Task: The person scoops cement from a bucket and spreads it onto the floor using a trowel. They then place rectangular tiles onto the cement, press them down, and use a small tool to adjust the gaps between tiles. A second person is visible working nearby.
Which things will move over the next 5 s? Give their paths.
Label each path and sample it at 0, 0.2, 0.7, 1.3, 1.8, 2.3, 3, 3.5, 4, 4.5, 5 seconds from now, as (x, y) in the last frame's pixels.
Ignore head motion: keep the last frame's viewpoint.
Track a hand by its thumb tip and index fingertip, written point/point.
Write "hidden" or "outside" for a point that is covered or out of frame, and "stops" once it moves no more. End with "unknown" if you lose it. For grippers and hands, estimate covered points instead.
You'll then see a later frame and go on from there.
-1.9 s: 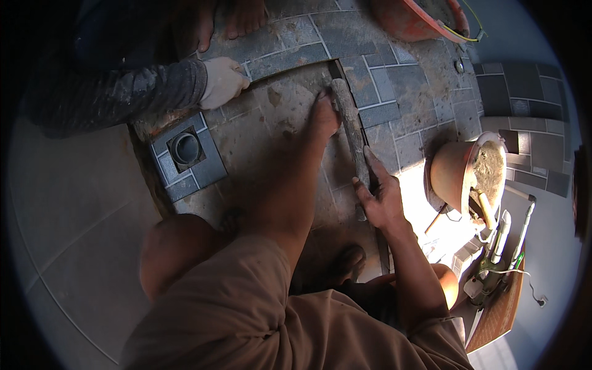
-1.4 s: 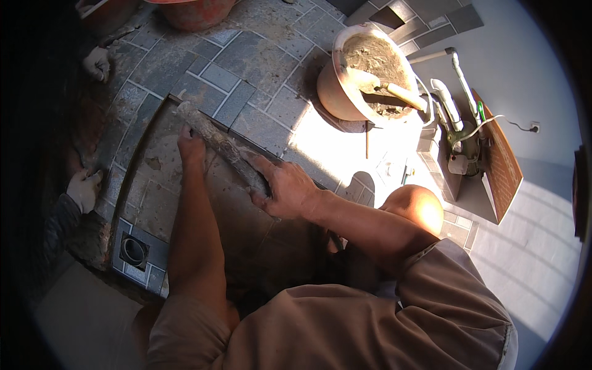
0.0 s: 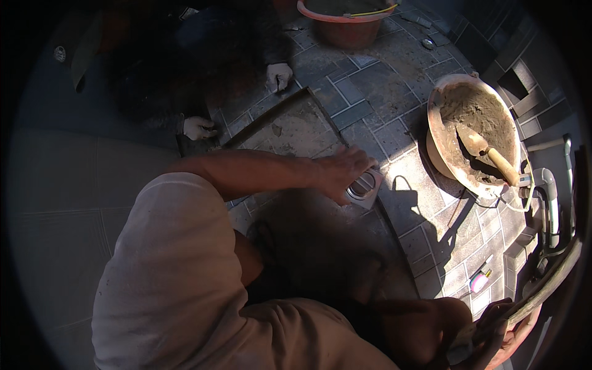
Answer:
hammer with wooden handle: (518, 310) (524, 282) (391, 197) (336, 141) (316, 88) (309, 87) (305, 117) (309, 116) (330, 171) (334, 160) (334, 162)
square metal floor drain with blue film: (363, 187) (265, 121) (215, 122) stops
left hand: (346, 203)/(374, 164) (268, 141)/(260, 110) (269, 133)/(263, 123) (346, 120)/(343, 112) (340, 116)/(336, 112) (343, 116)/(337, 111) (345, 117)/(342, 114) (345, 117)/(344, 117) (334, 109)/(333, 109) (332, 110)/(327, 108) (331, 110)/(320, 101)
right hand: (502, 310)/(528, 294) (510, 291)/(538, 274) (384, 233)/(405, 194) (325, 168)/(349, 141) (324, 96)/(333, 83) (317, 93)/(323, 83) (330, 135)/(312, 117) (332, 140)/(310, 117) (337, 216)/(333, 200) (343, 204)/(337, 191) (345, 201)/(338, 190)

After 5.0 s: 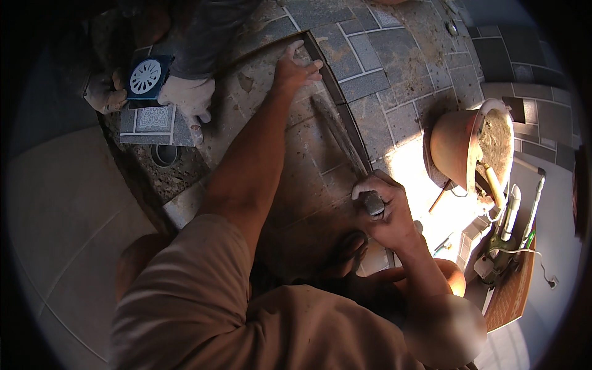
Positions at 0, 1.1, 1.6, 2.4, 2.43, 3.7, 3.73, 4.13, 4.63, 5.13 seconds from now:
hammer with wooden handle: (350, 155) (349, 158) (349, 153) (348, 141) (348, 140) (341, 150) (340, 149) (352, 142) (332, 110) (320, 101)
left hand: (322, 64)/(303, 47) (323, 64)/(300, 39) (324, 65)/(301, 39) (329, 67)/(306, 41) (330, 67)/(307, 41) (319, 53)/(305, 44) (319, 53)/(305, 44) (321, 52)/(304, 43) (328, 83)/(326, 72) (328, 81)/(326, 69)
right hand: (362, 208)/(358, 197) (370, 206)/(365, 195) (368, 203)/(363, 192) (374, 204)/(363, 191) (374, 203)/(363, 190) (362, 201)/(357, 189) (363, 200)/(358, 188) (367, 195)/(361, 181) (360, 171)/(353, 154) (342, 142)/(331, 129)

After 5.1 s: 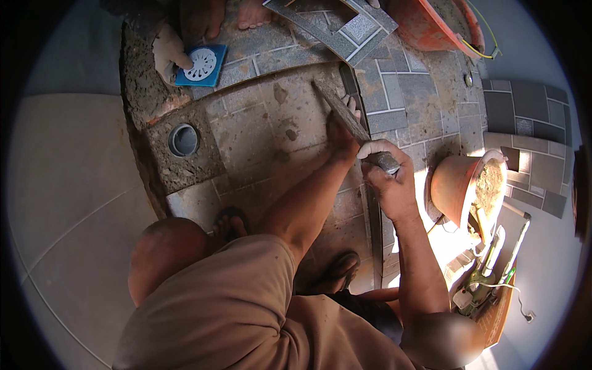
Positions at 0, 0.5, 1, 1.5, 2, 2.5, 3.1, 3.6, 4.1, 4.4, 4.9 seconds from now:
hammer with wooden handle: (356, 129) (423, 162) (406, 176) (411, 166) (412, 150) (404, 141) (407, 176) (408, 160) (406, 162) (405, 171) (406, 170)
left hand: (355, 110)/(355, 99) (348, 94)/(347, 90) (352, 78)/(345, 54) (355, 87)/(342, 69) (361, 109)/(344, 93) (366, 110)/(351, 89) (364, 99)/(350, 90) (368, 99)/(351, 90) (227, 126)/(217, 133) (225, 139)/(214, 146) (358, 96)/(348, 87)
right hand: (368, 169)/(361, 156) (413, 218)/(415, 201) (395, 231)/(398, 212) (402, 218)/(404, 199) (402, 199)/(406, 185) (403, 189)/(405, 176) (404, 229)/(405, 214) (406, 207)/(403, 196) (402, 215)/(401, 203) (401, 219)/(400, 206) (397, 212)/(414, 181)

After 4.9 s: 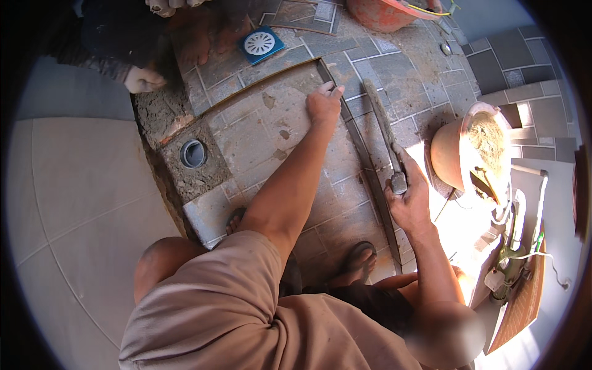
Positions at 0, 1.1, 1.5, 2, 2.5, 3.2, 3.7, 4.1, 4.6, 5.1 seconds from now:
hammer with wooden handle: (388, 139) (345, 115) (341, 105) (351, 110) (375, 166) (366, 156) (413, 138) (410, 119) (418, 114) (415, 111)
left hand: (342, 90)/(333, 85) (341, 101)/(331, 92) (339, 101)/(332, 92) (337, 101)/(332, 95) (333, 93)/(329, 90) (334, 94)/(325, 84) (321, 102)/(321, 97) (300, 115)/(305, 118) (324, 160)/(322, 145) (506, 346)/(542, 285)
right hand: (391, 182)/(399, 147) (356, 153)/(350, 129) (351, 144)/(345, 121) (369, 150)/(362, 126) (390, 205)/(383, 182) (384, 194)/(377, 174) (388, 176)/(398, 153) (378, 146)/(389, 130) (385, 121)/(399, 110) (388, 113)/(408, 107)

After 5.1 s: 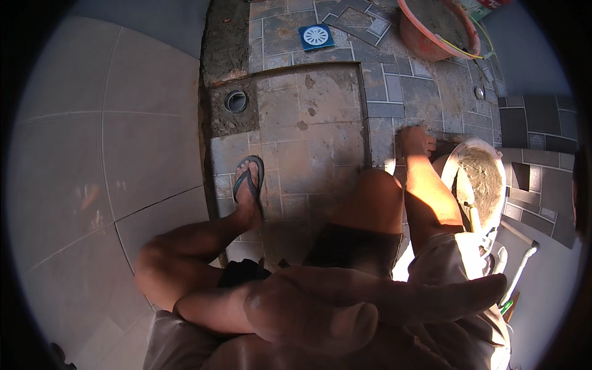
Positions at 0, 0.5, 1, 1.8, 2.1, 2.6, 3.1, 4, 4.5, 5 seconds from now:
hammer with wooden handle: (442, 139) (454, 140) (453, 136) (428, 124) (425, 112) (423, 114) (415, 125) (413, 114) (404, 115) (390, 131)
left hand: (386, 262)/(460, 266) (420, 362)/(480, 311) (282, 237)/(287, 158) (382, 104)/(387, 70) unknown
right hand: (418, 130)/(439, 133) (417, 130)/(440, 129) (416, 129)/(437, 127) (419, 153)/(431, 141) (418, 142)/(428, 130) (417, 146)/(426, 131) (413, 157)/(421, 141) (413, 150)/(420, 131) (406, 151)/(411, 131) (392, 169)/(397, 148)

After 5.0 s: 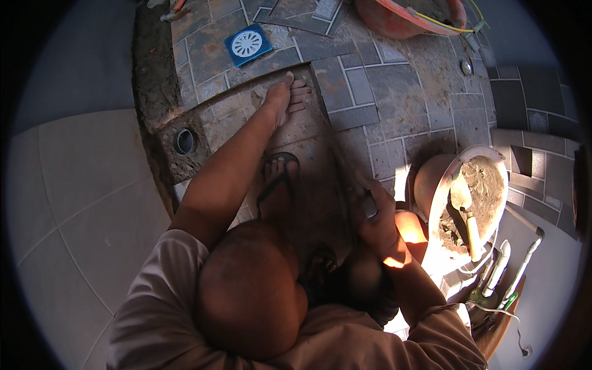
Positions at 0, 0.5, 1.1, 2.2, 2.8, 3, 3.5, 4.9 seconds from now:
hammer with wooden handle: (343, 162) (332, 164) (381, 153) (401, 120) stops
left hand: (300, 77)/(306, 85) (329, 88)/(318, 88) (304, 100)/(302, 106) (206, 182)/(200, 166) (198, 212)/(193, 202) (200, 214)/(194, 204) (195, 224)/(192, 211) (203, 231)/(198, 216)
right hand: (355, 200)/(357, 174) (330, 209)/(330, 189) (355, 187)/(366, 163) (281, 84)/(298, 68) (257, 141)/(247, 123) (266, 143)/(254, 128) (258, 120)/(257, 114) (220, 74)/(224, 66)

